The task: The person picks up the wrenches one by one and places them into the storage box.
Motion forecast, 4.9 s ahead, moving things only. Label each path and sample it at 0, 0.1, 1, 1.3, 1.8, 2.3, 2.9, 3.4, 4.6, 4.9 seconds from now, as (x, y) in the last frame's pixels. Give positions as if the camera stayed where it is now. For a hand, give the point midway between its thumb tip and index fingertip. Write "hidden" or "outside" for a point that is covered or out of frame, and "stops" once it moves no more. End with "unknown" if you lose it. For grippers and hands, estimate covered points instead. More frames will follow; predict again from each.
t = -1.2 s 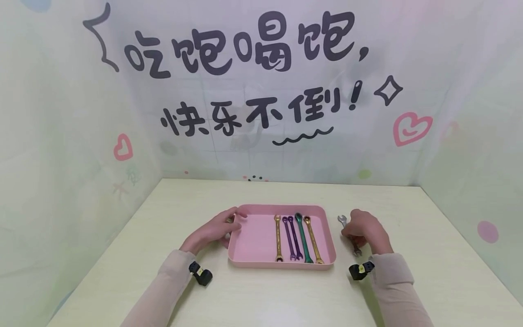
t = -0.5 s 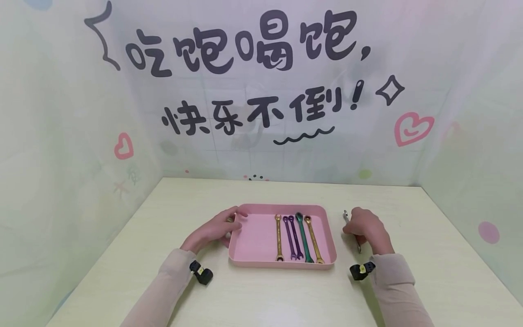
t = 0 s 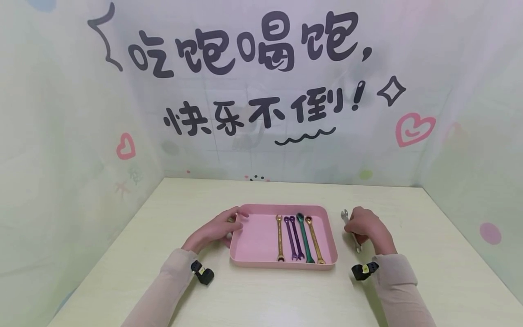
silver open-end wrench: (351, 231) (351, 230) (349, 221) (349, 219) (343, 216) (336, 214) (326, 214) (318, 216) (308, 216) (304, 217)
right hand: (343, 231) (342, 230) (340, 218) (340, 218) (335, 215) (326, 213) (317, 213) (309, 214) (299, 213) (295, 213)

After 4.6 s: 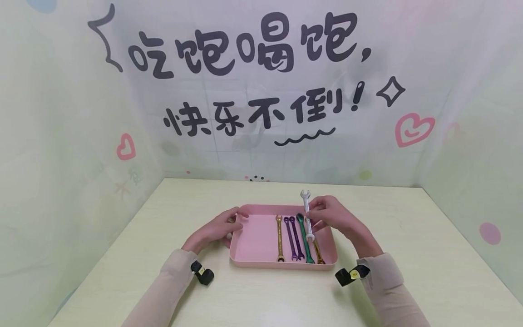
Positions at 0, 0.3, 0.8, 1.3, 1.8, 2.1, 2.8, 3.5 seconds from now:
silver open-end wrench: (308, 216) (304, 217) (295, 218) (286, 221) (276, 228) (275, 232) stops
right hand: (299, 213) (295, 213) (286, 215) (277, 219) (270, 226) (268, 228) (266, 232) (265, 230)

